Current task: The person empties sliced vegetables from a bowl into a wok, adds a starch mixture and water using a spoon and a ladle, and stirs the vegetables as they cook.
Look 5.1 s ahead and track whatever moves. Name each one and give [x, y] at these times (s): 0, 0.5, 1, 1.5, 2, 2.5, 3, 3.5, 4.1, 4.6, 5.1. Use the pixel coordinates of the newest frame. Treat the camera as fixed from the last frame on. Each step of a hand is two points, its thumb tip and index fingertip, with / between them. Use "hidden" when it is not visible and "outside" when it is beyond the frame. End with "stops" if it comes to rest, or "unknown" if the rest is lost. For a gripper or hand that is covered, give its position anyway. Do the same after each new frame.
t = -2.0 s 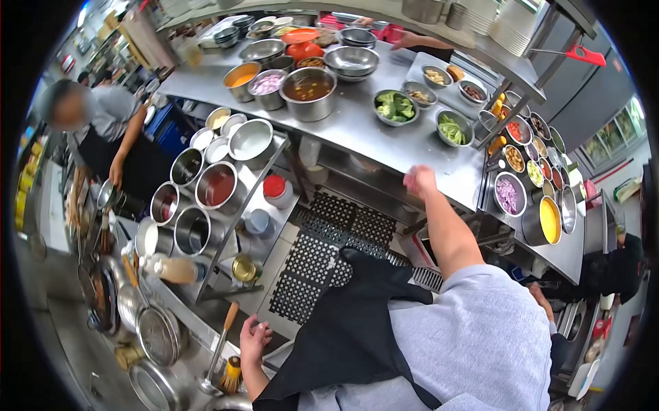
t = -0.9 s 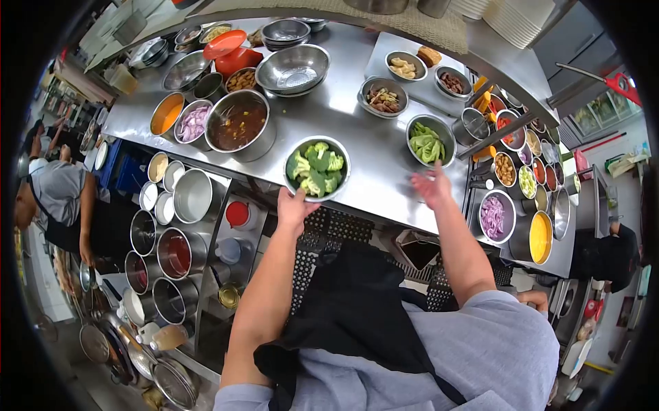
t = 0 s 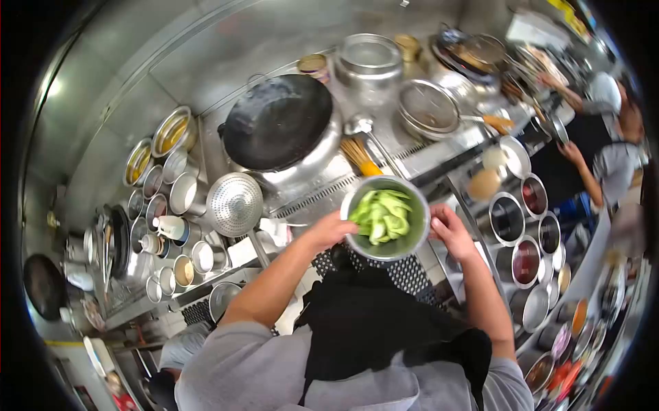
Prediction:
steel bowl for sliced green vegetables: [385, 217] [244, 132] [218, 118] [218, 156] [204, 176] [210, 207] [214, 199] [222, 171] [223, 202] [218, 198] [225, 186]
long steel ladle with wooden handle: [379, 154] [406, 142] [374, 66] [348, 67] [332, 107] [388, 63] [365, 51] [306, 110] [384, 59] [362, 53] [308, 107]
sliced green vegetables: [382, 216] [249, 149] [276, 128] stops
left hand: [359, 230]/[368, 217] [239, 151]/[227, 137] [217, 144]/[195, 129] [217, 173]/[208, 170] [206, 193]/[200, 191] [217, 223]/[206, 223] [219, 214]/[209, 213] [224, 189]/[216, 188] [228, 219]/[226, 216] [224, 215]/[220, 212] [226, 203]/[227, 202]
right hand: [434, 220]/[432, 212] [397, 185]/[398, 178] [363, 60]/[364, 62] [339, 53]/[337, 53] [361, 120]/[349, 102] [372, 72]/[372, 66] [362, 43]/[361, 44] [320, 94]/[312, 99] [379, 72]/[381, 63] [363, 47]/[366, 49] [326, 97]/[320, 98]

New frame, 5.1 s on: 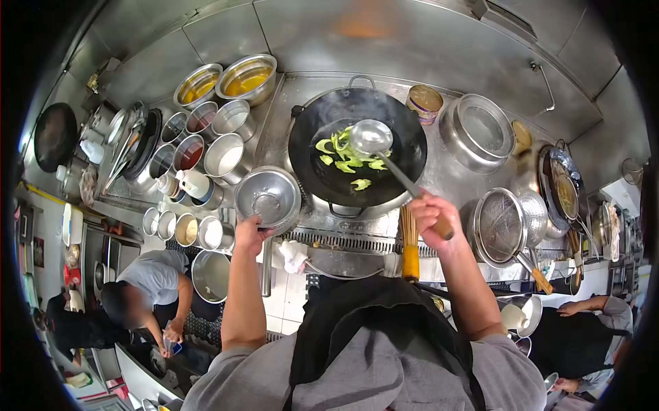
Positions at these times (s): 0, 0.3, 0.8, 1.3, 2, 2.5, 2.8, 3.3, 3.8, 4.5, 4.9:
steel bowl for sliced green vegetables: [267, 199] [256, 211] [257, 221] [266, 215] [245, 219] [241, 219] [239, 207] [253, 165] [253, 213] outside outside
long steel ladle with wooden handle: [399, 175] [471, 142] [492, 137] [489, 129] [483, 113] [479, 116] [483, 177] [433, 244] [434, 256] stops
left hand: [259, 218]/[261, 215] [250, 234]/[250, 227] [247, 245]/[246, 237] [252, 245]/[250, 236] [246, 245]/[242, 237] [251, 243]/[242, 230] [250, 236]/[241, 224] [254, 198]/[251, 188] [254, 216]/[244, 206] outside outside
right hand: [427, 202]/[419, 193] [465, 196]/[475, 169] [495, 135]/[497, 137] [474, 148]/[480, 137] [487, 111]/[490, 114] [469, 131]/[474, 125] [464, 237]/[481, 214] [421, 312]/[433, 286] [403, 312]/[401, 307] [382, 297]/[379, 290] [395, 294]/[396, 290]

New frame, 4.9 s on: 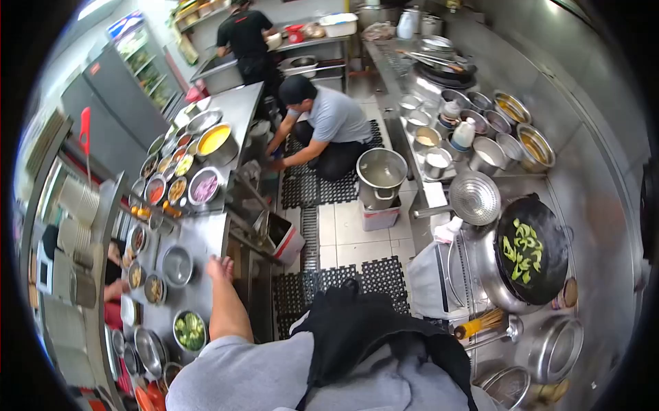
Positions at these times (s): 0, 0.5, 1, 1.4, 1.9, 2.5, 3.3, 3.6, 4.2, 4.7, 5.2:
white towel: [426, 283] [424, 278] [418, 296] hidden hidden hidden hidden hidden hidden hidden hidden
left hand: [215, 255]/[219, 256] [409, 276]/[407, 276] [434, 298]/[428, 295] [464, 250]/[469, 252] [506, 261]/[510, 260] [506, 270]/[504, 266] [506, 293]/[515, 294] [483, 260]/[491, 263] [502, 240]/[509, 239] [506, 267]/[506, 266] [495, 237]/[501, 235]
right hand: [427, 332]/[426, 333] [413, 303]/[402, 305] [441, 300]/[430, 297] [416, 322]/[420, 323] [401, 333]/[401, 334] [390, 360]/[395, 357] [479, 371]/[489, 373] [504, 337]/[513, 341] outside [399, 361]/[408, 367] [383, 379]/[389, 379]

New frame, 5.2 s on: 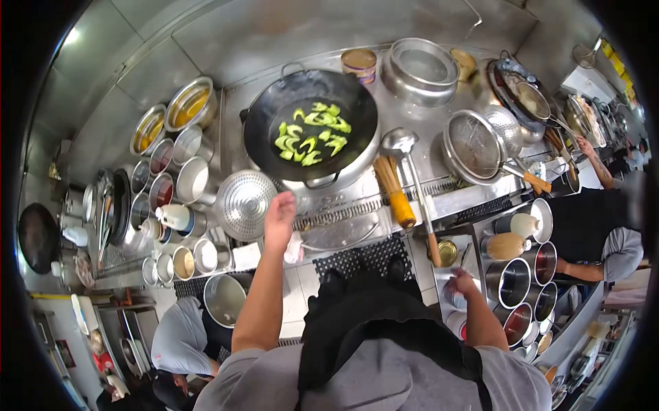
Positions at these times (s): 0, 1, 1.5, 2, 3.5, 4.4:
steel container of white starch: hidden hidden hidden hidden [325, 224] [313, 192]
small metal spoon: hidden hidden hidden hidden [300, 259] [315, 188]
left hand: [296, 209]/[294, 197] [346, 266]/[365, 252] [403, 378]/[415, 385] unknown
right hand: [453, 280]/[452, 271] [425, 285]/[426, 268] [361, 400]/[371, 393] outside [361, 254]/[359, 244] [367, 182]/[361, 184]

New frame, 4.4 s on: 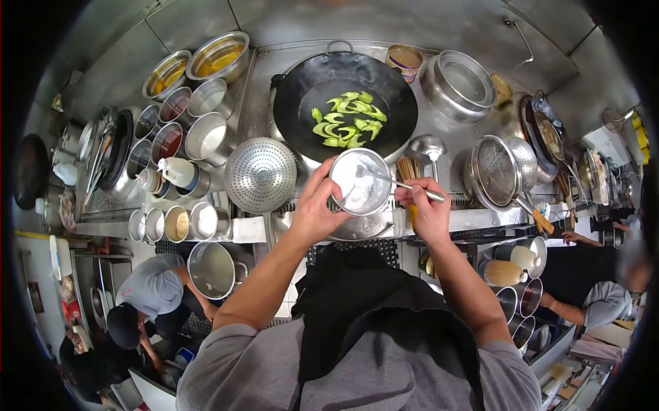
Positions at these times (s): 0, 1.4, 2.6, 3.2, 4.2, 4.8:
long steel ladle with wooden handle: [433, 170] [433, 170] [433, 170] [433, 170] [433, 170] [458, 193]
steel container of white starch: [359, 182] [302, 175] outside hidden hidden hidden
small metal spoon: [396, 184] [373, 127] outside outside hidden hidden
left hand: [355, 209]/[338, 196] [298, 205]/[277, 189] outside unknown
right hand: [416, 185]/[408, 186] [402, 129]/[398, 131] outside outside [437, 307]/[446, 295] [443, 252]/[447, 243]

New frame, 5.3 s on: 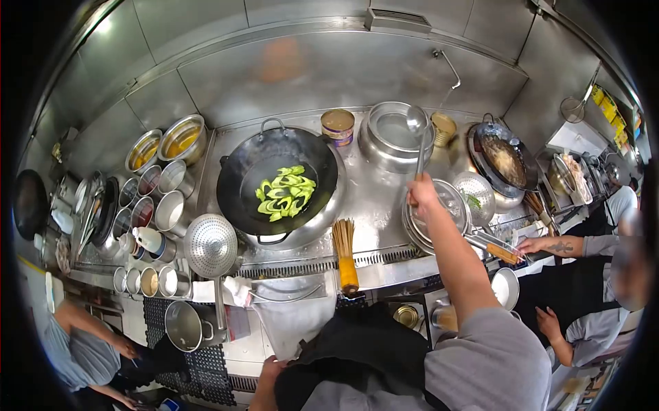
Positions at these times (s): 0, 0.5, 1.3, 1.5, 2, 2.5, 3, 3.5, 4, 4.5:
long steel ladle with wooden handle: [422, 152] [400, 150] [394, 212] [380, 246] [362, 257] [365, 266] stops
white towel: [295, 321] [287, 322] [288, 319] [289, 318] [290, 316] [297, 333] [280, 330] [283, 328] [284, 322] hidden
left hand: [288, 362]/[286, 360] [271, 357]/[268, 358] [264, 327]/[262, 330] [260, 340]/[261, 336] [282, 343]/[281, 344] [292, 399]/[289, 396] [255, 377]/[256, 376] [254, 378]/[254, 374] [262, 372]/[261, 366] [286, 327]/[287, 319]
right hand: [410, 185]/[414, 178] [408, 162]/[407, 165] [391, 271]/[395, 248] [378, 311]/[387, 285] [366, 322]/[372, 293] [352, 312]/[346, 299] [361, 369]/[358, 359] [391, 373]/[388, 369] [381, 335]/[381, 328] [371, 318]/[371, 312]

